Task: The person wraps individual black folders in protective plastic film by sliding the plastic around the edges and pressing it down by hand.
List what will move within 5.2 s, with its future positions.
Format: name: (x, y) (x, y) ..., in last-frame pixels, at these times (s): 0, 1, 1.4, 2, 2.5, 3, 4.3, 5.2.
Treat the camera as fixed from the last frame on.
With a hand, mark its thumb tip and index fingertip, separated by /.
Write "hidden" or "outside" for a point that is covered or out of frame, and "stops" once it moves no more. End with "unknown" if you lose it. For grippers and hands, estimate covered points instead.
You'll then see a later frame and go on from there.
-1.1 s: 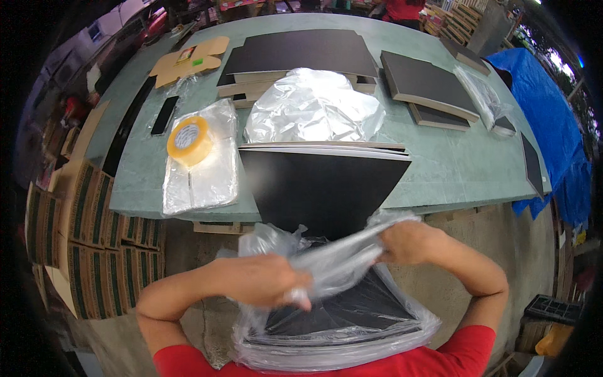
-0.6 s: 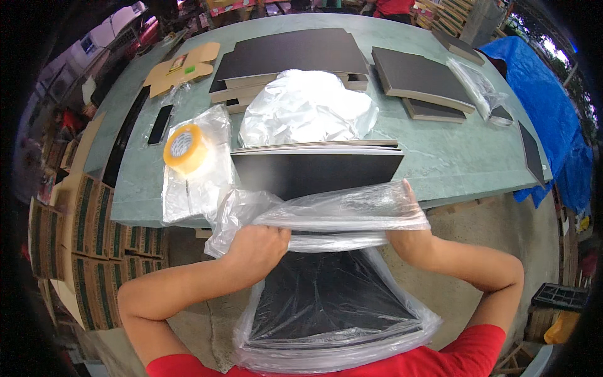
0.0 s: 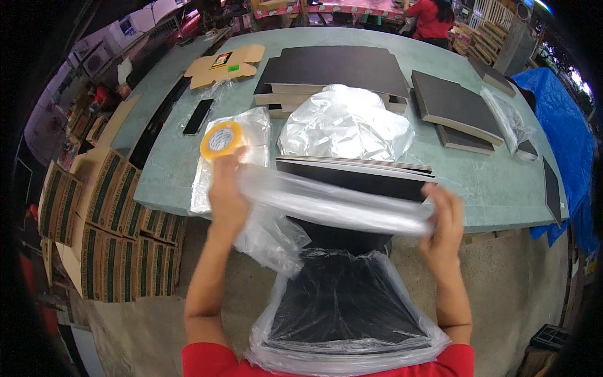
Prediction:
black folder with white reverse side: (347, 207) (354, 254) (347, 292) (344, 324) (352, 309) stops
clear plastic sleeve: (336, 203) (354, 249) (347, 288) (344, 323) (352, 310) stops
clear plastic sleeve: hidden (266, 245) (266, 245) (280, 257) (350, 231) (328, 238) (361, 245) (364, 237)
left hand: (236, 173)/(239, 153) (301, 248)/(298, 247) (303, 271)/(296, 265) (320, 294)/(324, 291) (340, 218)/(339, 186) (298, 216)/(306, 202) (358, 248)/(355, 241) (358, 231)/(355, 231)
right hand: (439, 214)/(433, 184) (376, 266)/(374, 264) (380, 274)/(379, 269) (353, 305)/(339, 292) (359, 264)/(355, 246) (379, 253)/(387, 251) (384, 235)/(379, 239) (387, 267)/(375, 273)

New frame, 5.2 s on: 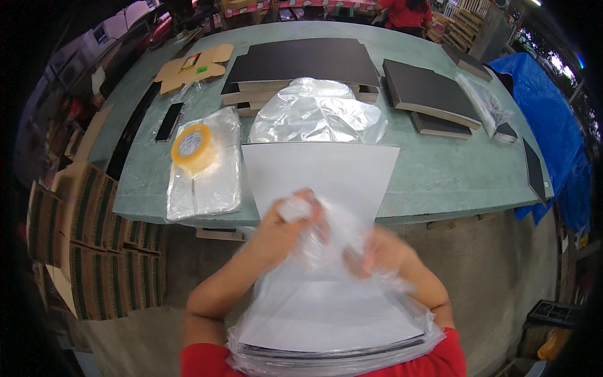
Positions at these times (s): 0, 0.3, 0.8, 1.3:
clear plastic sleeve: (330, 236) (337, 265) (315, 248) (311, 169)
left hand: (325, 229)/(323, 229) (295, 278)/(304, 277) (261, 263)/(262, 257) (217, 171)/(221, 137)
right hand: (361, 263)/(349, 270) (393, 278)/(385, 295) (385, 261)/(377, 257) (395, 187)/(376, 151)

